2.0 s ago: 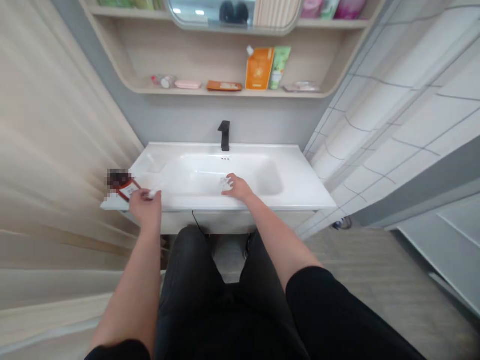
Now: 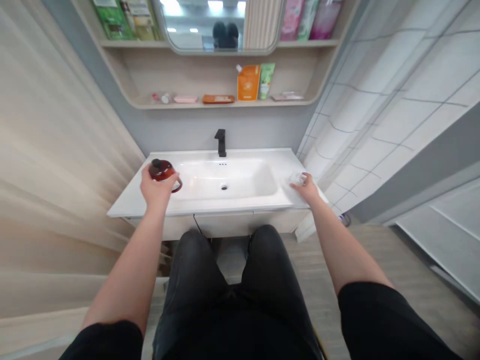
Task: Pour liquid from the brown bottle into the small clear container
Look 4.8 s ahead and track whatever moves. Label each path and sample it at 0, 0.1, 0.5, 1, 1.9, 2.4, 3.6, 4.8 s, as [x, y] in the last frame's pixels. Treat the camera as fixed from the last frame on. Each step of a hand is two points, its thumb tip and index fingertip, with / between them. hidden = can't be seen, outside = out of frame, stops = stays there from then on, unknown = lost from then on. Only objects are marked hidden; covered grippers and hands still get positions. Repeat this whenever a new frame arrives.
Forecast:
brown bottle: [164, 174] [183, 177] [220, 182] [223, 186] [223, 186] [224, 186] [224, 185] [217, 182]
black bottle cap: [156, 163] [177, 167] [219, 176] [219, 177] [220, 180] [221, 180] [307, 191] [306, 191]
small clear container: [297, 180] [295, 179] [293, 182] [293, 182] [293, 182] [293, 182] [293, 182] [238, 178]
left hand: [177, 175]/[154, 164] [194, 179]/[176, 168] [228, 186]/[217, 173] [231, 192]/[225, 180] [230, 191]/[223, 179] [231, 192]/[224, 180] [230, 191]/[223, 178] [225, 184]/[215, 174]
right hand: [290, 185]/[301, 175] [291, 183]/[305, 170] [241, 183]/[243, 182] [219, 176]/[228, 179] [223, 180]/[222, 179] [226, 180]/[221, 181] [307, 194]/[312, 185] [235, 181]/[240, 175]

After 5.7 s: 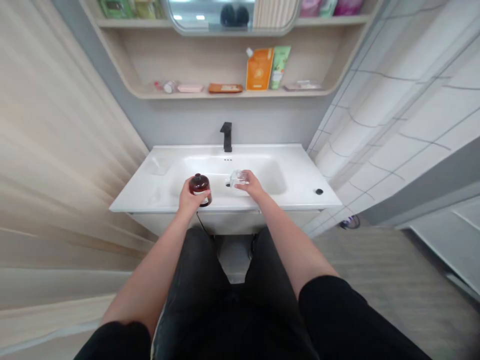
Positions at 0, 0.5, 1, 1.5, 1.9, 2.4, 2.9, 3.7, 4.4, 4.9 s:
brown bottle: [200, 188] [207, 173] [214, 175] [219, 178] stops
left hand: [209, 192]/[198, 178] [215, 177]/[205, 164] [221, 183]/[213, 167] [222, 187]/[219, 172] [221, 187]/[220, 173] [219, 186]/[219, 173] [218, 185]/[220, 173] stops

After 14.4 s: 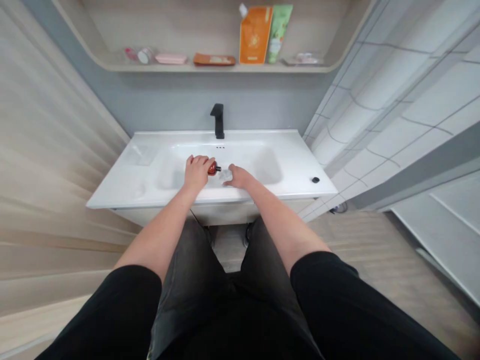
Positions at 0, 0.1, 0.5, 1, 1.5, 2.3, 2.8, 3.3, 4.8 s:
small clear container: [226, 176] [226, 175] [225, 175] [225, 175] [225, 175] [228, 169] [272, 156] [295, 164] [293, 166]
left hand: [208, 169]/[216, 160] [208, 169]/[216, 160] [208, 169]/[217, 159] [208, 169]/[216, 160] [208, 170]/[217, 159] [213, 171]/[201, 156] stops
right hand: [224, 185]/[228, 172] [225, 185]/[228, 172] [225, 185]/[228, 172] [225, 185]/[228, 172] [225, 184]/[228, 172] [225, 176]/[232, 164] [266, 163]/[276, 154] [287, 165]/[302, 160] [286, 170]/[300, 163]

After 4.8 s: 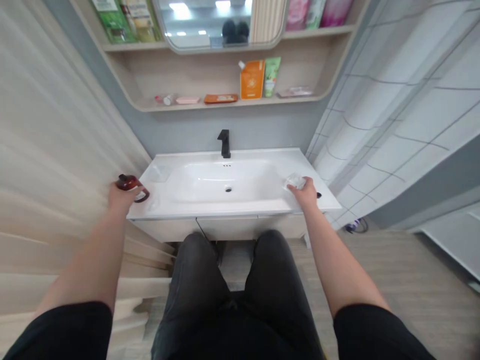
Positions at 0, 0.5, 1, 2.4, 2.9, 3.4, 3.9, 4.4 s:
small clear container: [294, 182] [295, 183] [292, 182] [232, 189] stops
small translucent container cap: [153, 204] [161, 199] [169, 194] [216, 183] [224, 186] stops
right hand: [288, 186]/[301, 179] [287, 187]/[300, 179] [284, 187]/[296, 179] [231, 197]/[236, 185] [228, 201]/[230, 186] stops

